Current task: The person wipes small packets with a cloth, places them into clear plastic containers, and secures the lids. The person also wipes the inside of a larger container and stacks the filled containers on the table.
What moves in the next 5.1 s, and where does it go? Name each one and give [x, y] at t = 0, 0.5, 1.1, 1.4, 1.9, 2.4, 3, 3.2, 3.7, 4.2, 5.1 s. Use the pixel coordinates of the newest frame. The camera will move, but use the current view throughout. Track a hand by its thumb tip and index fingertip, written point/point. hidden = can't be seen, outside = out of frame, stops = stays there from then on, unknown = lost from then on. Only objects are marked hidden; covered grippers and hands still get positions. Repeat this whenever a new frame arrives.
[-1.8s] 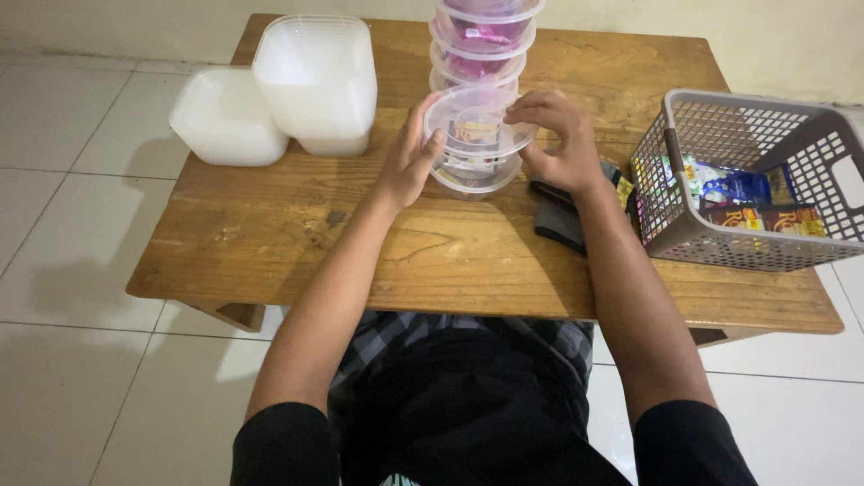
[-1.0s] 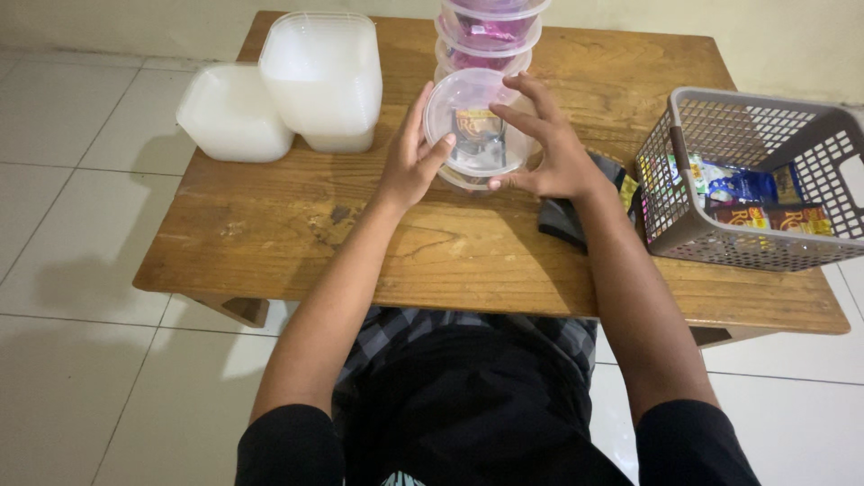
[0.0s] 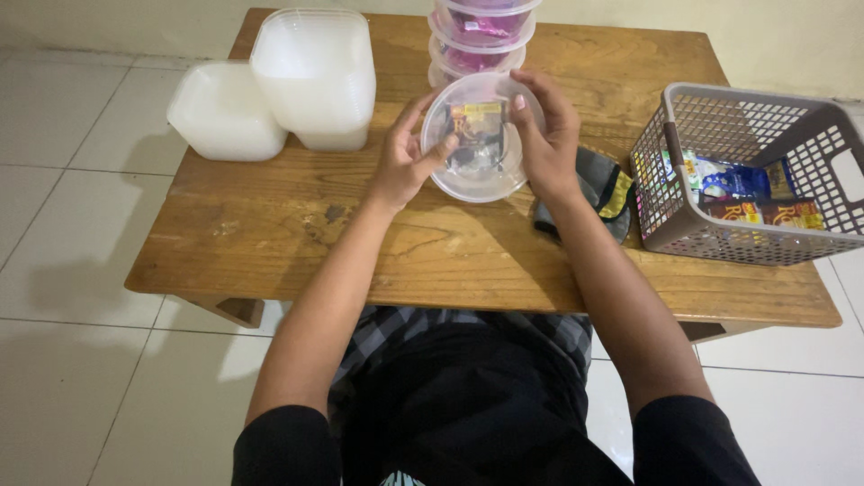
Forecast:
round clear lidded container with packet: [479, 138] [474, 157] [465, 154] [471, 150] [465, 146] [469, 152] [466, 134] [467, 141] [463, 131] [472, 144] [467, 147]
left hand: [453, 143]/[444, 93] [444, 127]/[460, 105] [429, 114]/[451, 103] [430, 120]/[447, 102] [418, 101]/[448, 88] [425, 118]/[452, 96] [422, 117]/[437, 81] [430, 117]/[441, 88] [414, 109]/[427, 72] [448, 129]/[445, 85] [432, 117]/[447, 87]
right hand: [512, 102]/[513, 77] [504, 107]/[497, 94] [492, 118]/[483, 90] [505, 108]/[494, 86] [500, 110]/[493, 80] [506, 108]/[493, 89] [510, 99]/[508, 69] [514, 102]/[505, 76] [509, 103]/[505, 71] [519, 108]/[504, 85] [507, 110]/[494, 82]

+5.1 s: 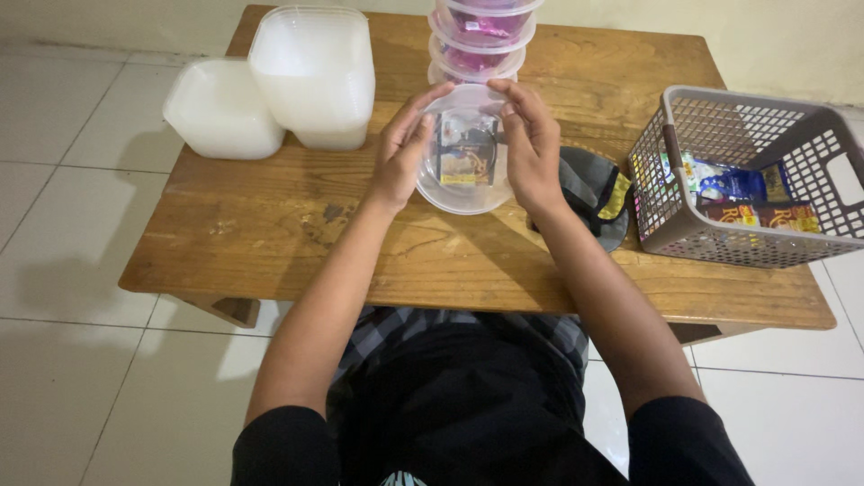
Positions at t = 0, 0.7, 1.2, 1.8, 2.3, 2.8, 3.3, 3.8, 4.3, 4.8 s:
round clear lidded container with packet: [467, 149] [475, 139] [466, 123] [463, 127] [476, 118] [476, 123] [471, 134] [470, 134] [468, 132] [456, 132]
left hand: [433, 118]/[447, 88] [434, 119]/[442, 80] [423, 116]/[420, 70] [408, 109]/[421, 72] [462, 152]/[426, 71] [473, 172]/[436, 92] [468, 196]/[440, 104] [464, 197]/[435, 99] [456, 205]/[423, 89] [352, 155]/[352, 136]
right hand: [507, 111]/[495, 83] [517, 100]/[506, 77] [513, 100]/[511, 65] [504, 108]/[505, 64] [522, 105]/[524, 64] [519, 107]/[519, 78] [506, 120]/[514, 94] [498, 122]/[503, 102] [505, 114]/[507, 98] [469, 105]/[474, 83]

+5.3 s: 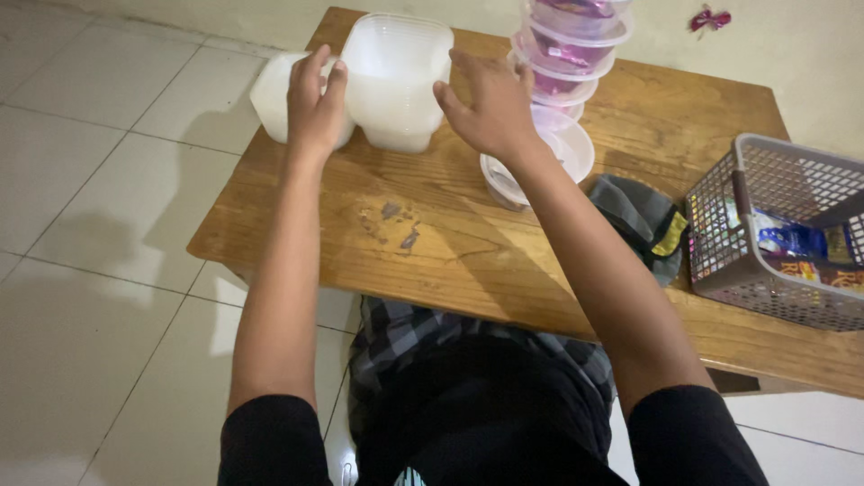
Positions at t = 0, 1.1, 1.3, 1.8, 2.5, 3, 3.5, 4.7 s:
round clear lidded container with packet: [543, 150] [543, 150] [543, 150] [543, 150] [547, 153] [534, 150] [506, 133] [506, 131]
round clear lidded container with packet: [512, 190] [512, 190] [512, 190] [512, 190] [545, 196] [552, 191] [524, 173] [503, 169]
square clear plastic container: [397, 74] [407, 33] [433, 34] [533, 69] [659, 137] [654, 140] [607, 185] [563, 217]
left hand: [340, 62]/[326, 44] [370, 44]/[342, 12] [398, 52]/[361, 15] [498, 117]/[454, 34] [576, 237]/[578, 132] [547, 210]/[570, 164] [516, 193]/[535, 144] [544, 232]/[552, 205]
right hand: [438, 89]/[454, 54] [457, 52]/[467, 16] [485, 50]/[490, 18] [585, 84]/[593, 58] [723, 159]/[728, 121] [715, 164]/[719, 128] [670, 190]/[664, 187] [604, 229]/[600, 223]

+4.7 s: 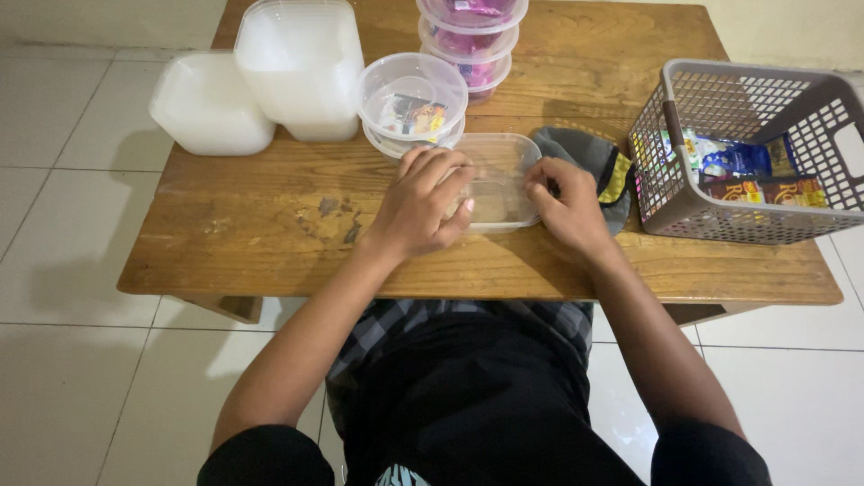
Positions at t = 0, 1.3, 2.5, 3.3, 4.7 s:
square clear plastic container: [491, 182] [495, 187] [518, 159] [538, 96] [539, 129]
gray and yellow cloth: [589, 173] [573, 186] [616, 131] [551, 161] [526, 189]
left hand: [470, 202]/[473, 173] [495, 159]/[514, 117] [472, 123]/[486, 83] [500, 117]/[495, 66] [498, 135]/[498, 88]
right hand: [536, 187]/[533, 181] [547, 156]/[570, 122] [637, 96]/[661, 78] [561, 114]/[565, 92] [504, 175]/[504, 130]

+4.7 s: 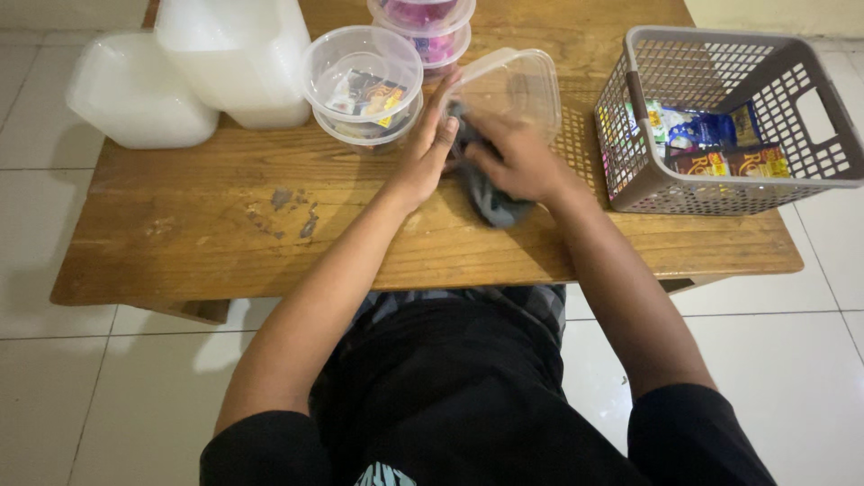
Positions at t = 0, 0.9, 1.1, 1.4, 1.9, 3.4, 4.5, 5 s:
square clear plastic container: [502, 108] [497, 77] [495, 69] [498, 63] [501, 69] [509, 82] [502, 86] [503, 87]
gray and yellow cloth: [491, 173] [490, 168] [488, 161] [482, 160] [499, 136] [500, 118] [498, 127] [492, 134]
left hand: [460, 116]/[458, 65] [443, 117]/[436, 59] [452, 117]/[438, 63] [459, 118]/[433, 57] [480, 129]/[432, 55] [485, 141]/[459, 60] [473, 129]/[448, 60] [479, 130]/[452, 63]
right hand: [470, 159]/[467, 111] [494, 160]/[462, 113] [495, 153]/[465, 110] [488, 159]/[459, 98] [513, 133]/[484, 97] [517, 124]/[505, 66] [510, 126]/[483, 87] [493, 144]/[470, 105]

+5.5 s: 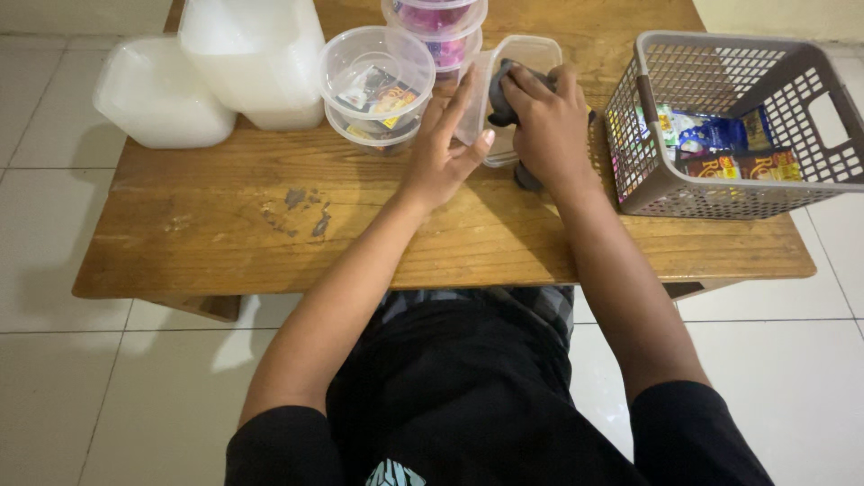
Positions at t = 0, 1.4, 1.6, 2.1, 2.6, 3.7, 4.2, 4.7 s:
square clear plastic container: [508, 100] [525, 95] [526, 94] [521, 104] [512, 114] [500, 108] [503, 106] [508, 103]
gray and yellow cloth: [513, 116] [510, 116] [503, 123] [511, 113] [523, 137] [535, 160] [534, 158] [555, 173]
left hand: [493, 135]/[471, 69] [489, 150]/[467, 72] [485, 153]/[470, 79] [476, 123]/[471, 82] [469, 117]/[470, 75] [479, 121]/[458, 66] [486, 123]/[466, 71] [492, 127]/[469, 68]
right hand: [527, 113]/[506, 79] [520, 107]/[509, 57] [501, 114]/[488, 71] [519, 111]/[495, 72] [522, 124]/[505, 105] [529, 145]/[513, 129] [531, 147]/[515, 118] [540, 148]/[522, 131]

